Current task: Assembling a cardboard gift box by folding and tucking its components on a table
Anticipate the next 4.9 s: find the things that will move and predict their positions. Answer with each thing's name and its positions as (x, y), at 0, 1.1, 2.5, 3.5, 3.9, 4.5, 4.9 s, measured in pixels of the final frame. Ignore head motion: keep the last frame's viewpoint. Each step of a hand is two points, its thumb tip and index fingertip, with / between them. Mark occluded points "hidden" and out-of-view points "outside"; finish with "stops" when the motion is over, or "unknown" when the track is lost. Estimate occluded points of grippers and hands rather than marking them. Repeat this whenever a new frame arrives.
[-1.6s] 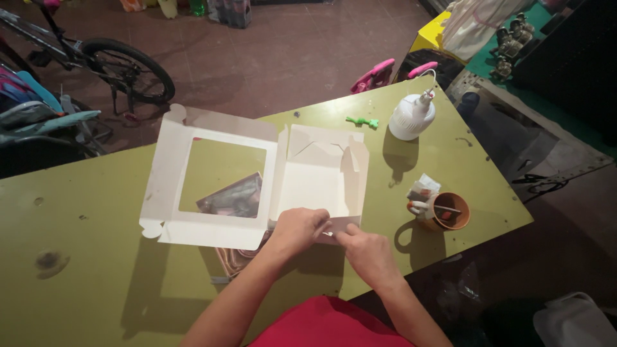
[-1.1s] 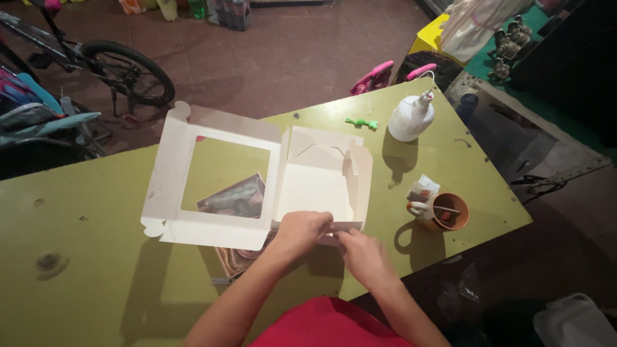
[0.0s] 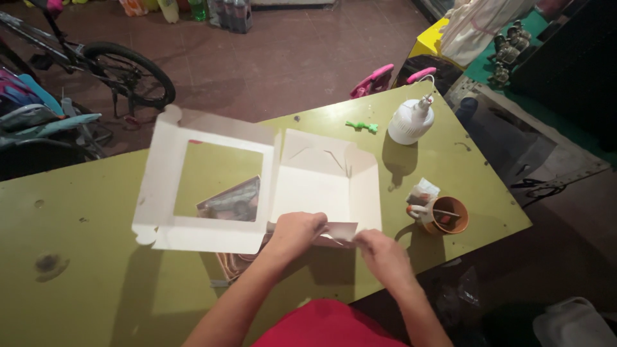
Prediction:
white cardboard gift box with window lid: (271, 189) (267, 184) (284, 205) stops
left hand: (328, 230)/(315, 230) (280, 220)/(279, 227) (316, 226)/(306, 234) (330, 237)/(327, 234) (323, 238)/(316, 236) (322, 241)/(316, 242) (323, 241)/(320, 242)
right hand: (358, 242)/(354, 246) (372, 256)/(364, 262) (334, 249)/(324, 226) (341, 260)/(332, 239) (346, 258)/(334, 240) stops

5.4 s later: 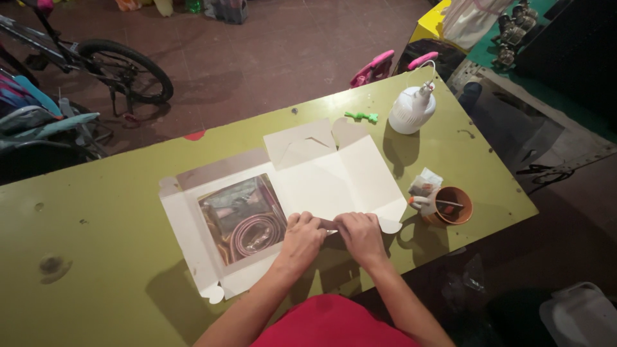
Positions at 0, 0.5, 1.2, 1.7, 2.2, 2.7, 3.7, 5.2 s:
left hand: (327, 233)/(322, 236) (324, 236)/(322, 237) (291, 251)/(289, 250) (280, 260)/(281, 265) (289, 264)/(292, 248) (309, 251)/(305, 240) (302, 216)/(304, 209) (327, 187)/(321, 181)
right hand: (337, 228)/(334, 222) (334, 224)/(335, 219) (349, 252)/(346, 253) (349, 246)/(342, 240) (342, 224)/(330, 218) (339, 235)/(335, 218) (320, 237)/(326, 206) (316, 239)/(326, 204)

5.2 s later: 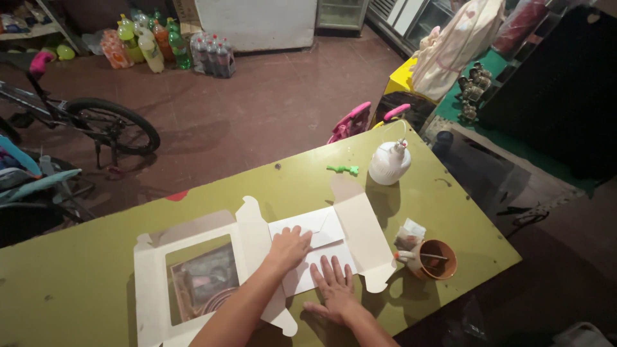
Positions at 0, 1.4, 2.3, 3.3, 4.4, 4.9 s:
white cardboard gift box with window lid: (264, 260) (263, 257) (261, 263) (260, 260) (265, 239) (267, 233)
left hand: (312, 245)/(307, 237) (310, 286)/(310, 232) (312, 286)/(311, 233) (320, 204)/(320, 179) (344, 221)/(344, 219) (340, 229)/(329, 234)
right hand: (302, 305)/(312, 264) (367, 260)/(371, 261) (348, 263)/(365, 256) (357, 267)/(354, 248) (344, 280)/(344, 249) (327, 293)/(333, 251)

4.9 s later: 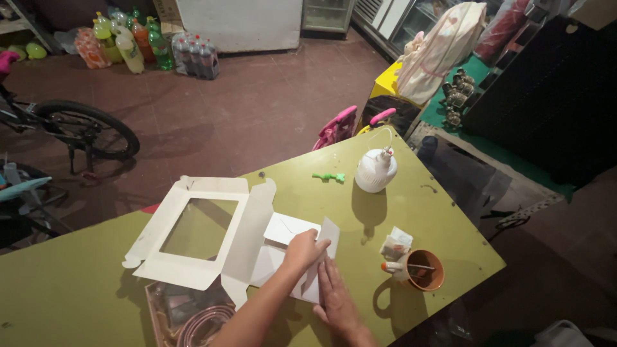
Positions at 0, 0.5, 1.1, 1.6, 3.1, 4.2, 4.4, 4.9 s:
left hand: (328, 240)/(316, 245) (305, 251)/(308, 234) (309, 263)/(302, 244) (299, 252)/(304, 248) (299, 264)/(315, 256) (306, 264)/(337, 217) (312, 256)/(345, 230) (323, 247)/(339, 236)
right hand: (315, 307)/(320, 264) (321, 299)/(330, 265) (337, 293)/(337, 287) (341, 292)/(339, 286) (343, 289)/(341, 283) (344, 290)/(354, 269) (341, 291)/(353, 269) (323, 291)/(335, 264)

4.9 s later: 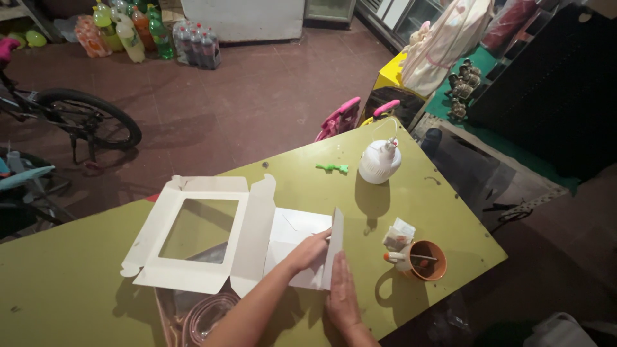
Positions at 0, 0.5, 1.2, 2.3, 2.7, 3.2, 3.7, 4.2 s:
white cardboard gift box with window lid: (255, 241) (254, 241) (252, 255) (256, 251) (256, 255) (257, 255) (277, 239) (296, 252)
left hand: (325, 237)/(340, 227) (322, 240)/(319, 226) (321, 243)/(326, 237) (317, 261)/(307, 235) (224, 319)/(229, 309) (246, 309)/(235, 285) (258, 259)/(262, 252) (266, 257)/(266, 248)
right hand: (324, 281)/(336, 255) (336, 286)/(324, 253) (342, 276)/(339, 255) (317, 277)/(320, 262) (316, 269)/(320, 249) (317, 276)/(323, 256) (331, 304)/(332, 293) (339, 323)/(334, 313)

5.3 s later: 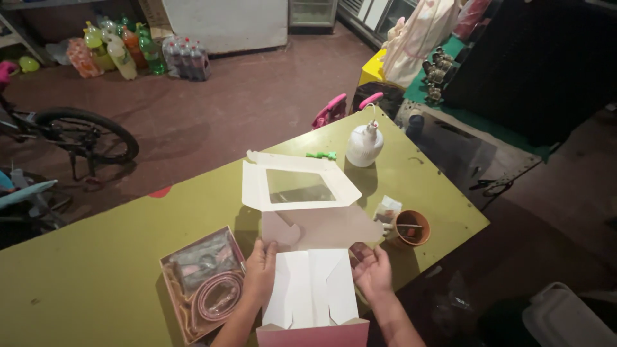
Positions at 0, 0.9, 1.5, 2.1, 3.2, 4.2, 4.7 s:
left hand: (273, 243)/(275, 243) (287, 229)/(278, 209) (284, 226)/(260, 191) (262, 207)/(274, 208) (259, 173)/(263, 157) (255, 168)/(251, 161) (222, 158)/(222, 167)
right hand: (375, 245)/(357, 241) (342, 235)/(338, 224) (346, 221)/(361, 187) (345, 228)/(343, 214) (350, 221)/(349, 203) (348, 227)/(346, 210) (345, 235)/(339, 222)

